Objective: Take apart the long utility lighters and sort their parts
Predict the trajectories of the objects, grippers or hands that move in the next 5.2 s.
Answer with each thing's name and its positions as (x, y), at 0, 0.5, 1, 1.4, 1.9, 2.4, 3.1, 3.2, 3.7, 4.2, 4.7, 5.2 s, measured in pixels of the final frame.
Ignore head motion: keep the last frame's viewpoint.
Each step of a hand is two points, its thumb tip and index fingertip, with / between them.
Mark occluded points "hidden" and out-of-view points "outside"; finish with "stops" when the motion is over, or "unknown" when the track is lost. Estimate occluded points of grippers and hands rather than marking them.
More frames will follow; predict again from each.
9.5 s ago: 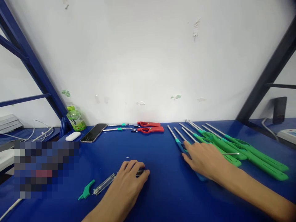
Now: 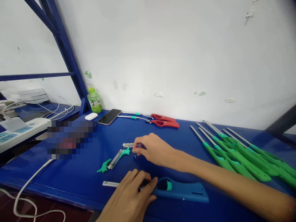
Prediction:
blue utility lighter body: (178, 190) (183, 195) (187, 199) (183, 195) (178, 199) (181, 203) (187, 205) (188, 205) (192, 206) (189, 205) (195, 207) (194, 199)
blue lighter cover half: hidden hidden hidden hidden hidden (181, 186) (199, 168) stops
green plastic trigger: hidden hidden hidden hidden hidden hidden (180, 199) (180, 199) (180, 199) (159, 175) (143, 165) (143, 165)
clear fuel tank: hidden hidden hidden hidden hidden hidden (202, 201) (202, 201) (202, 200) (200, 199) (201, 198) (222, 197)
metal nozzle tube with green collar and wires: hidden hidden hidden hidden hidden hidden hidden hidden hidden (151, 186) (145, 190) (141, 190)
dark-handled screwdriver: hidden (233, 179) (249, 184) (246, 197) (227, 196) (205, 202) (238, 220) (238, 220) outside outside outside outside
left hand: (148, 193)/(158, 179) (152, 202)/(161, 183) (155, 207)/(161, 195) (151, 194)/(159, 181) (153, 190)/(160, 183) (151, 190)/(158, 187) (152, 193)/(156, 181) (151, 193)/(155, 180) (165, 196)/(176, 191) (148, 178)/(152, 170) (177, 193)/(189, 184) (170, 189)/(184, 184)
right hand: (136, 149)/(136, 154) (184, 220)/(177, 183) (191, 207)/(187, 188) (200, 202)/(187, 190) outside/(172, 191) (183, 193)/(179, 184) (209, 207)/(198, 195) (208, 202)/(197, 194) (209, 203)/(197, 192) (211, 203)/(198, 193) (215, 203)/(200, 193) (238, 205)/(226, 192)

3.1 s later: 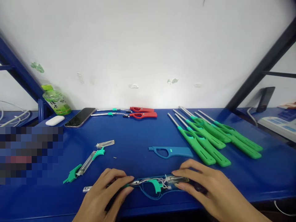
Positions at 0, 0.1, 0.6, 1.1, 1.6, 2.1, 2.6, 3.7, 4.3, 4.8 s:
blue utility lighter body: (162, 188) (162, 188) (166, 188) (164, 188) (167, 189) (167, 182) (156, 192) (161, 189) stops
green plastic trigger: (156, 185) (156, 185) (156, 185) (135, 169) (118, 163) stops
clear fuel tank: (176, 179) (176, 180) (176, 180) (174, 179) (174, 178) (190, 172) (164, 184) (140, 162) stops
metal nozzle tube with green collar and wires: hidden hidden hidden (124, 183) (116, 189) (114, 190) (103, 193) (123, 190) (125, 191) (119, 190)
dark-handled screwdriver: (201, 187) (201, 187) (200, 190) (199, 191) (199, 193) (222, 192) (197, 203) (192, 193) stops
left hand: (129, 188)/(133, 175) (128, 188)/(132, 174) (141, 186)/(152, 179) (120, 175)/(126, 166) (151, 181)/(161, 170) (146, 178)/(158, 171) (145, 185)/(155, 189) (124, 186)/(129, 188) (116, 194)/(137, 178) (108, 203)/(138, 184)
right hand: (180, 184)/(172, 176) (179, 180)/(172, 176) (179, 181)/(171, 174) (181, 181)/(172, 174) (185, 179)/(172, 174) (200, 176)/(192, 168) (175, 189)/(161, 180) (175, 185)/(164, 174) (179, 184)/(163, 175) (182, 187)/(163, 176)

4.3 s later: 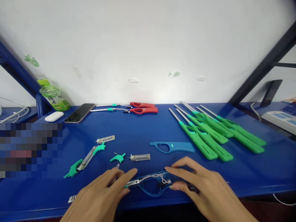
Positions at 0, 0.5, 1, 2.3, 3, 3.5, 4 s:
blue utility lighter body: (162, 184) (161, 183) (161, 182) hidden hidden (159, 135) (148, 120)
metal nozzle tube with green collar and wires: (125, 186) (120, 184) (121, 184) (107, 114) stops
left hand: (117, 188)/(137, 173) (109, 197)/(138, 178) (133, 184)/(140, 177) (116, 117)/(115, 112) stops
right hand: (180, 178)/(164, 169) (182, 181)/(163, 171) (184, 183)/(164, 173) unknown

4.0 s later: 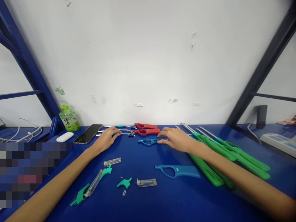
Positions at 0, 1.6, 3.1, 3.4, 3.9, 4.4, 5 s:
blue utility lighter body: (154, 142) (151, 142) (151, 142) (152, 141) (151, 137) (151, 136) (151, 134)
blue lighter cover half: (178, 171) (152, 138) (152, 140) (152, 139) (151, 135) (151, 134) (152, 133)
right hand: (160, 144)/(159, 138) (159, 140)/(157, 134) (157, 143)/(155, 137) (157, 142)/(156, 136) (156, 138)/(156, 133) unknown

